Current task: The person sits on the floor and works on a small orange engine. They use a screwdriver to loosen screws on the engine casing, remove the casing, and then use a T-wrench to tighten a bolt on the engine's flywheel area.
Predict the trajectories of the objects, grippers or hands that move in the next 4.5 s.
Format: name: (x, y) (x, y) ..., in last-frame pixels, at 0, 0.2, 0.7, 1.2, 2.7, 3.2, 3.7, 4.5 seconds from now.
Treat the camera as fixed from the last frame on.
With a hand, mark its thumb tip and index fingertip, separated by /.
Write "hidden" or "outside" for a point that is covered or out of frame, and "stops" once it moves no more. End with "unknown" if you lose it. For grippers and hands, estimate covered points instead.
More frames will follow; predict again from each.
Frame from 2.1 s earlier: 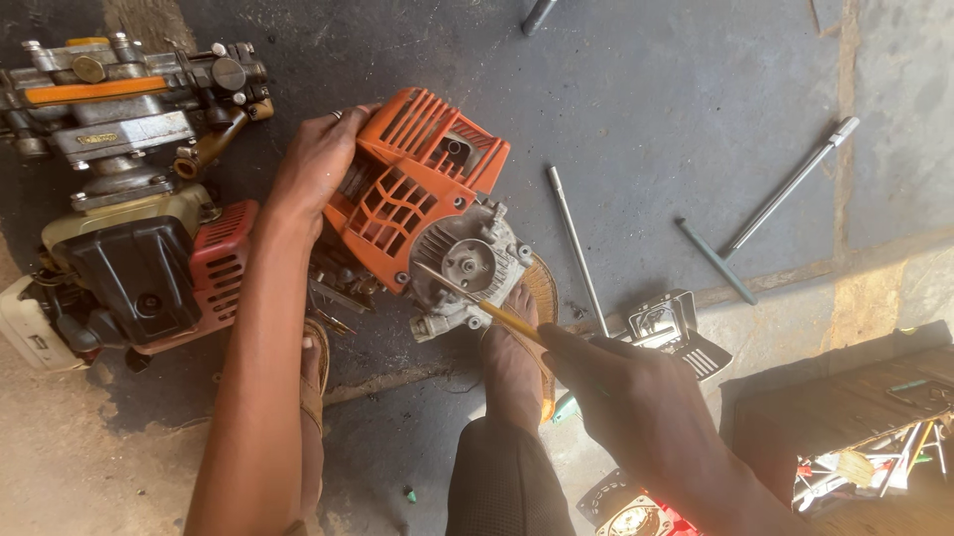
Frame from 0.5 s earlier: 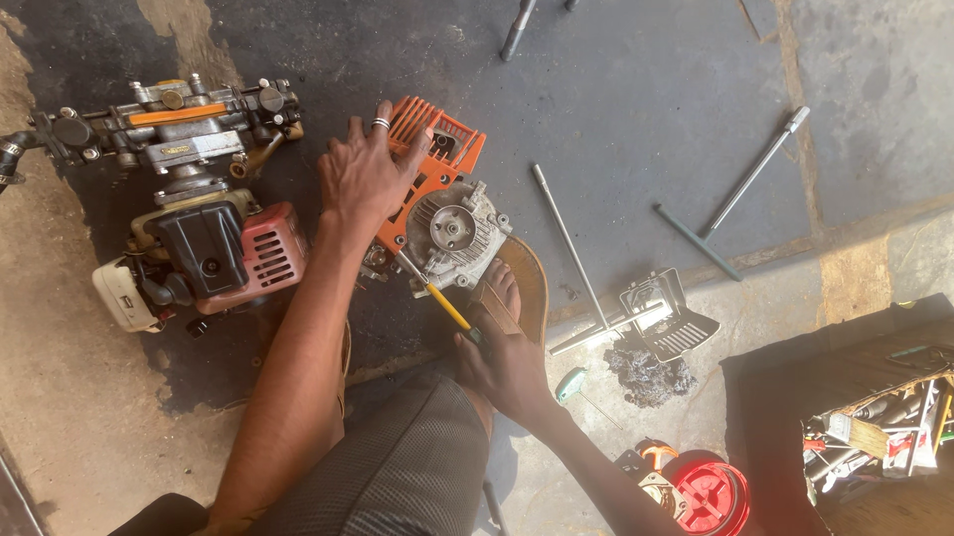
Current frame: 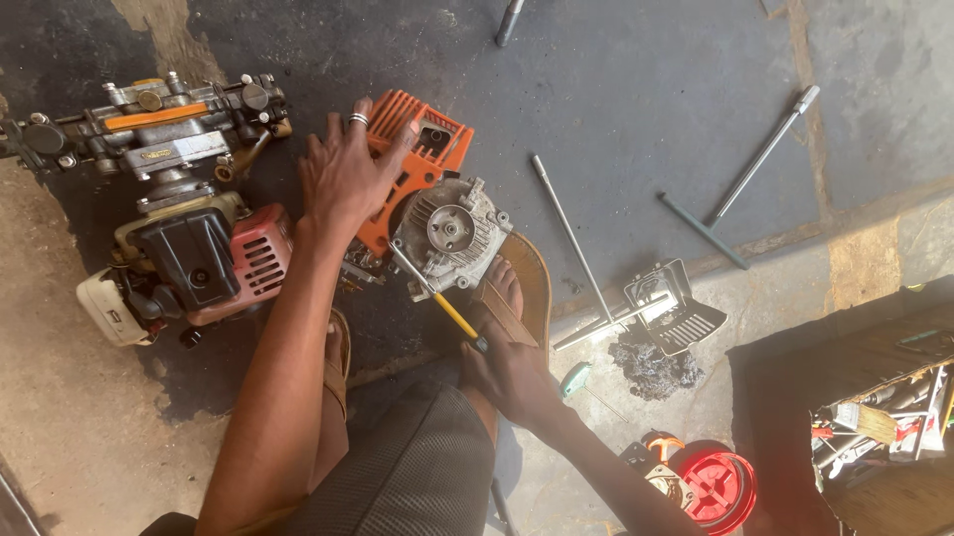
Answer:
small engine with orange casing: (425, 197) (424, 194) (417, 196) (435, 225) (448, 116) (456, 109) (452, 97) (465, 103)
yellow screwdriver with green handle: (452, 313) (510, 343) (580, 306) (539, 288) stops
left hand: (408, 129)/(359, 98) (393, 123)/(359, 122) (367, 122)/(371, 163) (373, 146)/(379, 168) (317, 105)/(321, 77) (332, 126)/(331, 84) (405, 150)/(375, 120) (406, 156)/(379, 145)
right hand: (469, 355)/(482, 331) (528, 378)/(543, 375) (583, 338)/(590, 334) (515, 200)/(533, 160) (525, 58)/(509, 60) (552, 41)/(522, 51) (539, 42)/(513, 67) (546, 71)/(543, 34)

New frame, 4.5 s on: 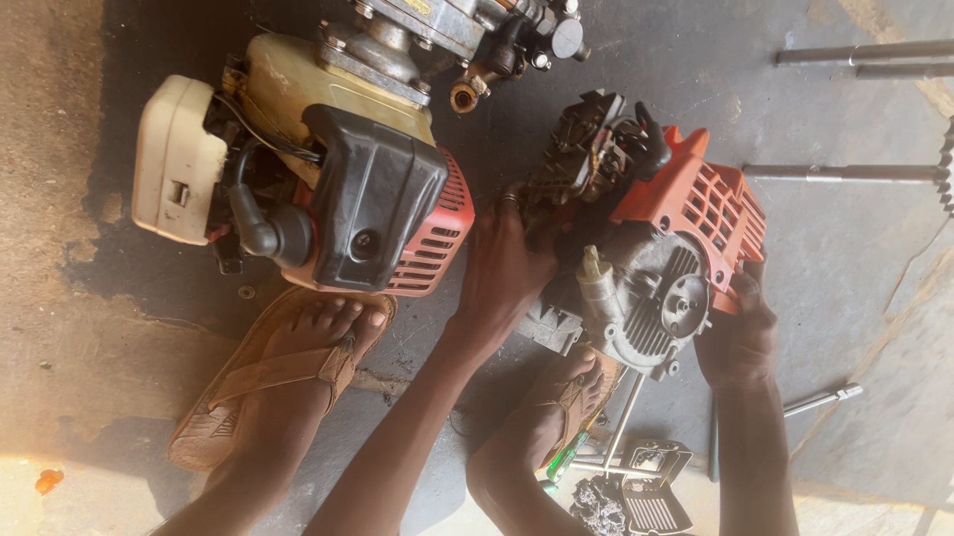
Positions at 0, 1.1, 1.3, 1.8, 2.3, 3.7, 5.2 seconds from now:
small engine with orange casing: (644, 231) (679, 291) (677, 298) (675, 300) (681, 310) (639, 308) (646, 303)
left hand: (553, 226)/(521, 185) (612, 306)/(605, 225) (612, 315)/(613, 237) (615, 316)/(607, 252) (613, 321)/(612, 269) (571, 311)/(571, 290) (563, 302)/(555, 293)
right hand: (736, 273)/(731, 230) (718, 353)/(717, 325) (728, 349)/(744, 306) (778, 284)/(746, 246) (776, 293)/(757, 268) (737, 267)/(698, 259) (688, 375)/(725, 280)

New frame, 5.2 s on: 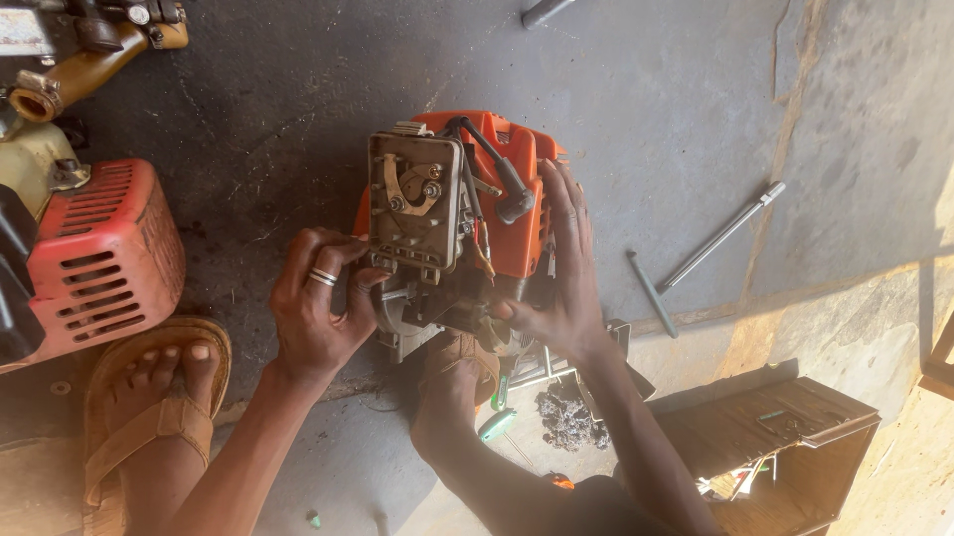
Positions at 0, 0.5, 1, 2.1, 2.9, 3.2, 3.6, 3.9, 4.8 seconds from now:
small engine with orange casing: (459, 231) (451, 234) (444, 236) (435, 222) (439, 213) (441, 208) (441, 208) (414, 197) (402, 239)
left hand: (376, 259)/(360, 254) (358, 262)/(343, 261) (348, 259)/(338, 256) (317, 250)/(323, 241) (388, 269)/(348, 223) (413, 278)/(359, 211) (403, 255)/(363, 212) (368, 243)/(320, 192) (422, 308)/(440, 256)
right hand: (500, 305)/(551, 169) (476, 287)/(527, 175) (476, 285)/(515, 178) (449, 283)/(512, 156) (479, 271)/(531, 160) (490, 268)/(535, 156) (488, 262)/(536, 158) (490, 248)/(523, 150) (452, 316)/(474, 257)

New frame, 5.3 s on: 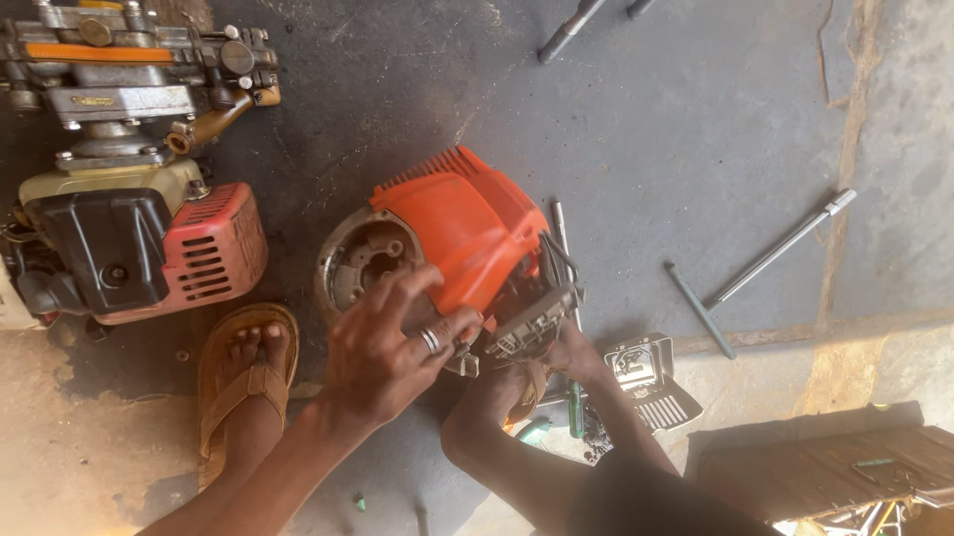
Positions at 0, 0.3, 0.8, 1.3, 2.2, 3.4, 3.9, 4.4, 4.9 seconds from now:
small engine with orange casing: (444, 261) (436, 264) (462, 275) (461, 272) (454, 290) (458, 281) stops
left hand: (458, 332)/(475, 310) (451, 356)/(479, 346) (486, 376)/(516, 358) (478, 311)/(468, 260) (423, 279)/(428, 224) (466, 279)/(434, 222) stops
right hand: (523, 348)/(524, 303) (561, 317)/(554, 281) (514, 256)/(494, 229) (516, 261)/(486, 220) (499, 247)/(478, 215) (534, 272)/(516, 235) (630, 373)/(630, 367) (625, 367)/(632, 364) (528, 391)/(526, 369)

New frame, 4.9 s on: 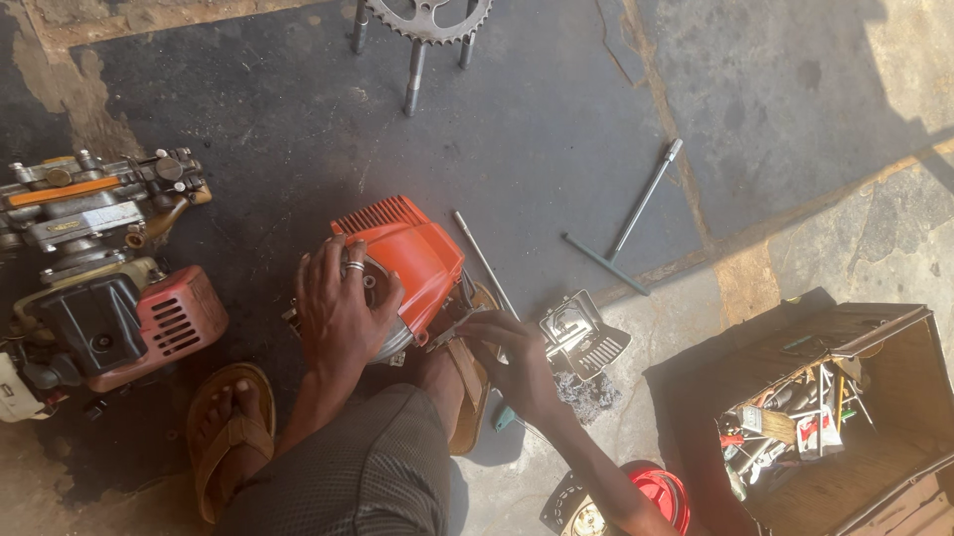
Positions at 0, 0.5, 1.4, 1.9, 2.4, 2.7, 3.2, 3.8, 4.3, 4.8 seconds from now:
small engine with orange casing: (388, 280) (370, 280) (372, 279) (379, 280) (372, 288) (370, 293) (351, 311) (231, 422) (245, 405) (228, 381)
long silver T-wrench: (487, 271) (487, 271) (487, 271) (487, 271) (487, 271) (503, 280) (547, 308) (432, 344) (425, 348) (415, 357)
left hand: (391, 276)/(354, 241) (388, 275)/(350, 240) (387, 272)/(349, 237) (389, 273)/(352, 238) (387, 271)/(353, 237) (390, 271)/(359, 235) (389, 272)/(360, 231) (424, 358)/(439, 322) (405, 340)/(429, 312) (425, 342)/(436, 319)
right hand: (473, 344)/(465, 327) (421, 348)/(414, 333) (424, 352)/(414, 331) (491, 326)/(495, 320) (525, 344)/(525, 335) (556, 347)/(544, 329) (653, 280)/(645, 265) (413, 389)/(413, 378) (417, 396)/(410, 383) (424, 417)/(398, 395)

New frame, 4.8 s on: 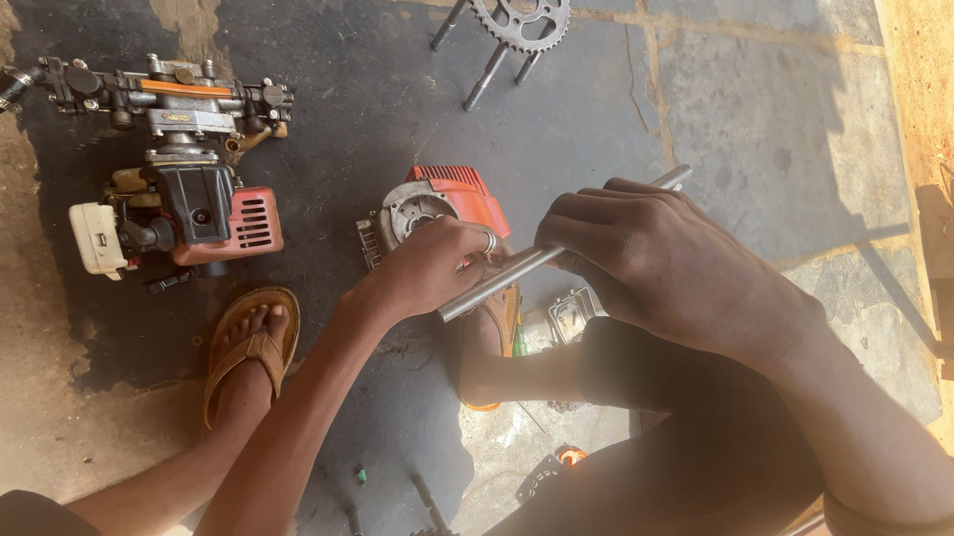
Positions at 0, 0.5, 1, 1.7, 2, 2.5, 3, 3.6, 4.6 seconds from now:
long silver T-wrench: (519, 259) (518, 257) (520, 258) (550, 237) (547, 235) (557, 240) (558, 232) (566, 235) (539, 195)
left hand: (497, 273)/(505, 258) (495, 281)/(511, 258) (496, 273)/(509, 260) (550, 262)/(562, 237) (554, 256)/(563, 234) (557, 260)/(565, 237) (541, 254)/(562, 236) (544, 254)/(564, 235) (505, 244)/(522, 209)
right hand: (563, 269)/(551, 246) (576, 263)/(564, 243) (578, 273)/(546, 240) (587, 249)/(618, 239) (621, 246)/(582, 210) (608, 223)/(603, 202) (610, 235)/(628, 215) (620, 247)/(609, 196) (572, 218)/(565, 127)

